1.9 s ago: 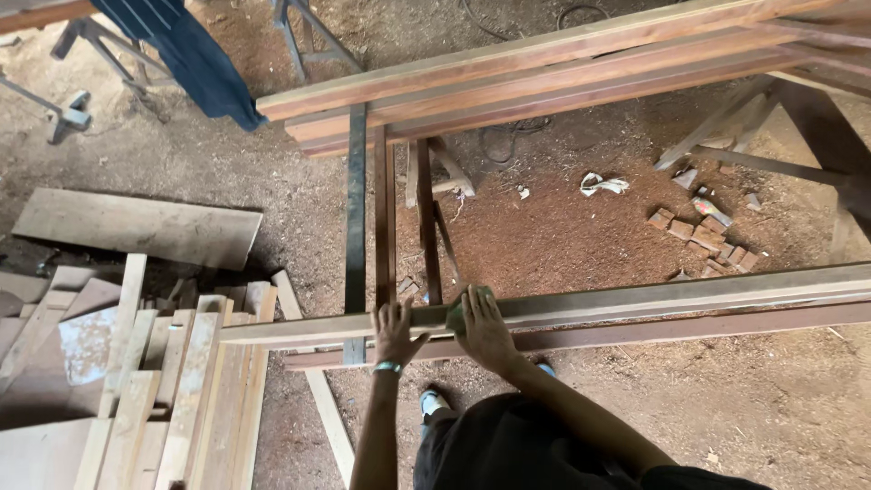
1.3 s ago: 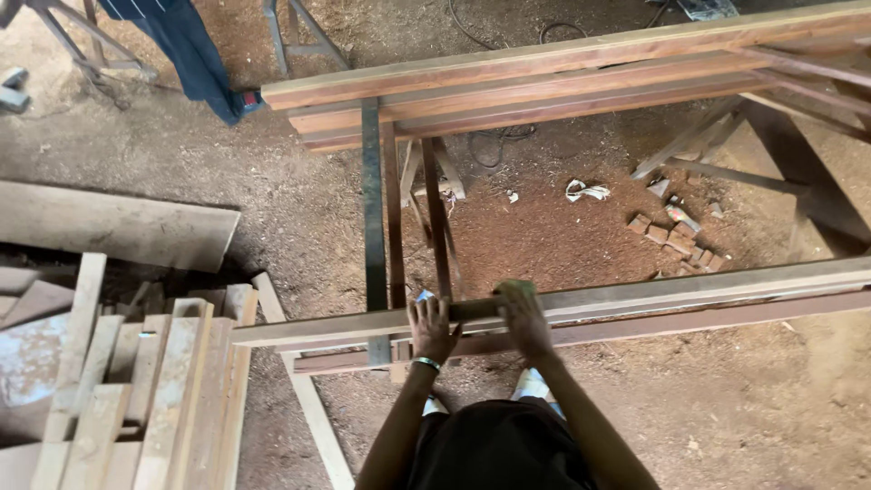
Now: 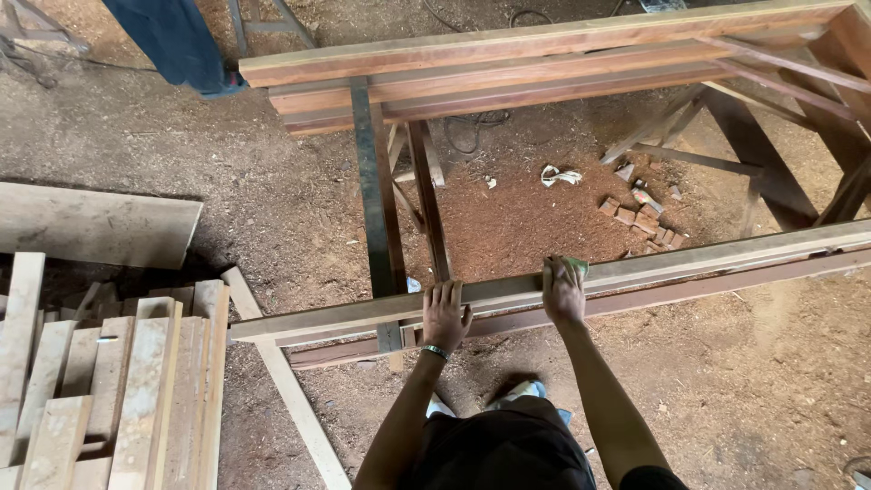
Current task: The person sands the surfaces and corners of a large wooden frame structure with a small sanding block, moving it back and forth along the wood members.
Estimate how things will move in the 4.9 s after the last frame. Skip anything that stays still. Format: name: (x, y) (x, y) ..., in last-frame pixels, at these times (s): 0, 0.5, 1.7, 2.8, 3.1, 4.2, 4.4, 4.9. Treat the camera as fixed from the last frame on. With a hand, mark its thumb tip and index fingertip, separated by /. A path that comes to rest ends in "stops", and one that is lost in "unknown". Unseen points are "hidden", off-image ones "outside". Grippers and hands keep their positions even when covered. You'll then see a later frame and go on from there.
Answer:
small green sanding pad: (572, 269) (575, 268) (634, 267) (627, 260) (684, 234) (704, 255) (666, 248) (690, 251)
left hand: (469, 304)/(457, 281) (465, 310)/(450, 283) (511, 310)/(481, 287) (523, 302)/(494, 269) (578, 281)/(556, 243) (597, 290)/(573, 268) (597, 290)/(571, 270) (593, 294)/(569, 274)
right hand: (547, 263)/(548, 254) (558, 284)/(553, 265) (617, 285)/(614, 264) (608, 282)/(605, 261) (659, 234)/(659, 228) (693, 270)/(682, 250) (647, 255)/(646, 246) (667, 265)/(670, 244)

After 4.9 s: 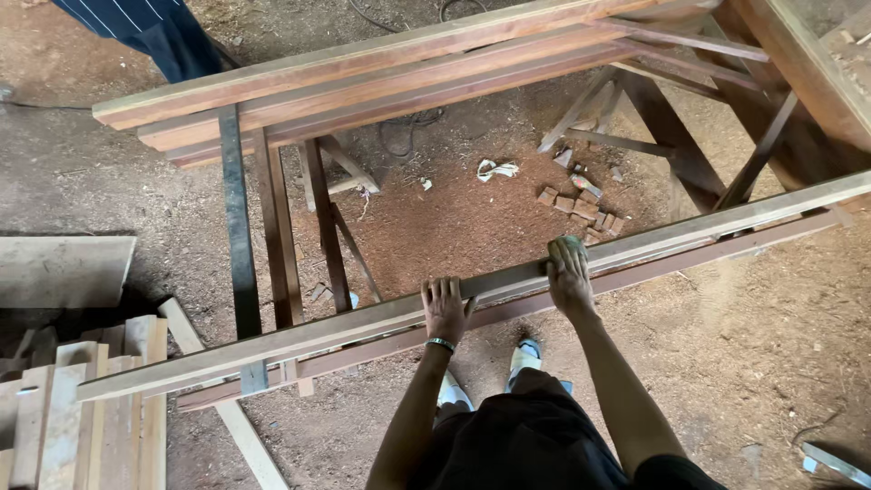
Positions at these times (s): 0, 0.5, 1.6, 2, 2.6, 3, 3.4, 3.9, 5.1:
small green sanding pad: (570, 248) (548, 261) (623, 241) (589, 239) (605, 244) (647, 232) (690, 217) (710, 224) (703, 223)
left hand: (477, 297)/(454, 278) (486, 296)/(463, 277) (536, 292)/(509, 264) (526, 288)/(504, 262) (531, 288)/(513, 265) (536, 289)/(521, 260) (609, 265)/(590, 234) (624, 268)/(598, 249) (613, 268)/(590, 247)
right hand: (550, 263)/(552, 242) (543, 277)/(535, 255) (617, 258)/(604, 254) (575, 250)/(572, 237) (594, 259)/(589, 241) (631, 230)/(627, 235) (676, 240)/(674, 217) (710, 244)/(695, 228) (693, 241)/(681, 226)

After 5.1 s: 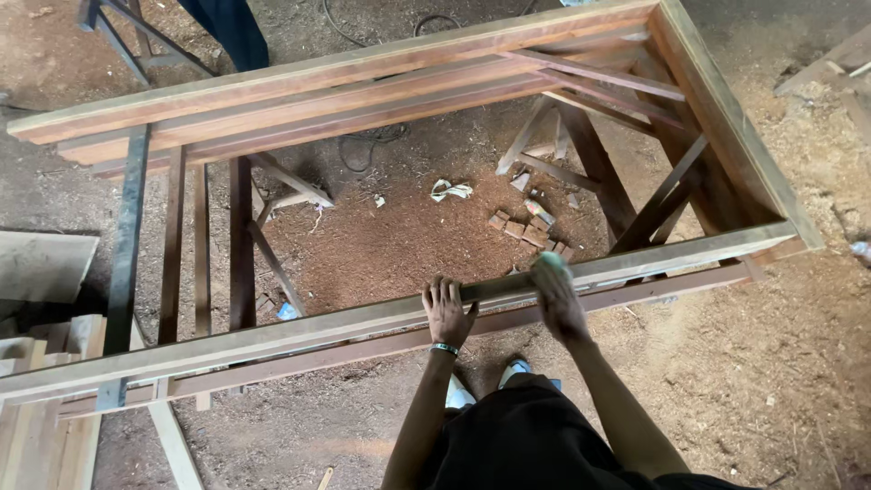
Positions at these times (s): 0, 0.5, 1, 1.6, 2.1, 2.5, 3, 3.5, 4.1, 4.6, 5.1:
small green sanding pad: (550, 265) (550, 276) (581, 269) (637, 246) (660, 246) (709, 225) (718, 219) (765, 231) (775, 204) (757, 205) (761, 192)
left hand: (477, 304)/(456, 282) (481, 306)/(463, 282) (483, 314)/(454, 289) (583, 287)/(555, 260) (582, 276)/(550, 258) (587, 272)/(560, 254) (581, 267)/(562, 254) (608, 271)/(565, 252) (668, 262)/(636, 224) (668, 258)/(638, 227) (677, 261)/(639, 236)
right hand: (540, 282)/(531, 267) (545, 293)/(536, 272) (574, 296)/(567, 276) (627, 272)/(620, 253) (654, 272)/(644, 251) (685, 237)/(694, 215) (698, 224)/(702, 205) (748, 249)/(746, 225) (756, 225)/(749, 203) (743, 220)/(735, 204) (764, 212)/(750, 206)

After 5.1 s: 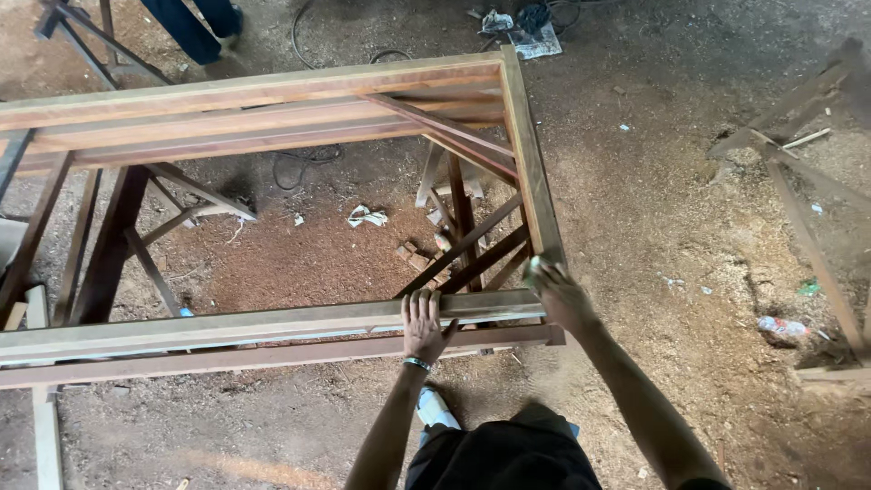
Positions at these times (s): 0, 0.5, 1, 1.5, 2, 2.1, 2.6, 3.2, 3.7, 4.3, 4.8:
small green sanding pad: (539, 269) (559, 258) (537, 264) (556, 258) (543, 260) (539, 252) (531, 263) (537, 276) (547, 279) (561, 293) (563, 257)
left hand: (460, 319)/(434, 290) (527, 335)/(497, 313) (568, 340)/(529, 329) (572, 338)/(545, 339) (583, 340)/(555, 343) (584, 340)/(554, 341) (571, 322)/(541, 332) (569, 317)/(544, 321) (570, 322)/(546, 322) (564, 323)/(538, 326) (582, 314)/(558, 310)
right hand: (536, 288)/(530, 280) (563, 281)/(553, 272) (541, 292)/(527, 277) (542, 284)/(534, 262) (554, 280)/(540, 270) (544, 274)/(535, 259) (552, 291)/(552, 286) (550, 302)/(530, 287) (557, 299)/(536, 288) (585, 303)/(562, 305) (585, 271)/(563, 270)

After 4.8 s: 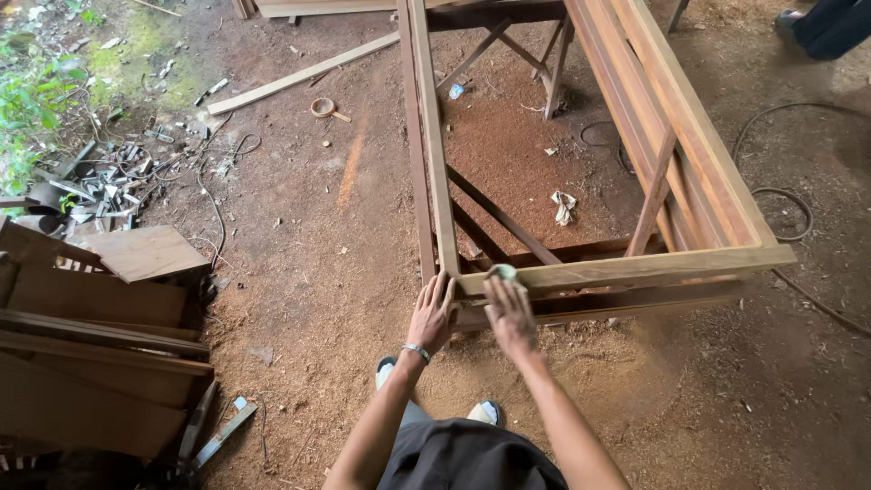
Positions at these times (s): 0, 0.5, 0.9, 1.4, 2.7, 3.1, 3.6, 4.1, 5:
small green sanding pad: (504, 278) (523, 269) (510, 266) (539, 260) (552, 275) (558, 273) (553, 270) (528, 276) (470, 275)
left hand: (454, 309)/(451, 276) (457, 318)/(449, 276) (460, 322)/(448, 278) (457, 325)/(447, 278) (481, 313)/(459, 271) (480, 307)/(465, 282) (473, 303)/(469, 279) (481, 305)/(472, 266) (447, 312)/(425, 289)
right hand: (494, 302)/(490, 278) (514, 291)/(509, 273) (493, 270)/(496, 268) (513, 264)/(523, 259) (521, 273)/(524, 274) (539, 295)/(539, 280) (541, 295)/(534, 278) (514, 304)/(510, 282) (445, 289)/(453, 269)

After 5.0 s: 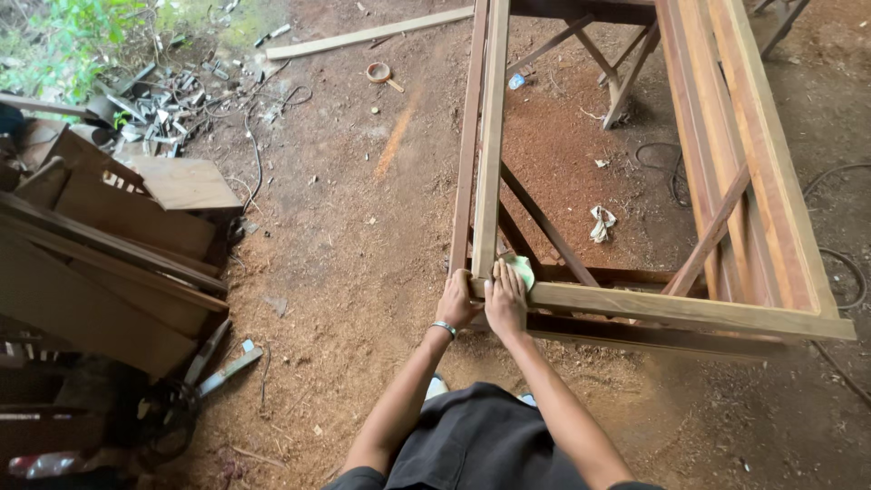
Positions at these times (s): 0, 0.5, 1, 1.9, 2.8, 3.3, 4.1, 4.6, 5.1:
small green sanding pad: (516, 271) (487, 267) (534, 275) (579, 284) (582, 288) (611, 283) (650, 300) (620, 291) (607, 278)
left hand: (485, 303)/(467, 276) (471, 300)/(473, 282) (475, 301)/(467, 280) (468, 302)/(453, 274) (539, 315)/(528, 279) (547, 310)/(530, 275) (545, 313)/(541, 275) (545, 319)/(543, 280) (541, 318)/(545, 278)
right hand: (489, 280)/(499, 262) (464, 287)/(469, 265) (509, 281)/(520, 268) (560, 306)/(563, 283) (561, 308)/(566, 288) (590, 295)/(591, 276) (631, 327)/(630, 302) (601, 315)/(604, 292) (585, 290)/(593, 273)

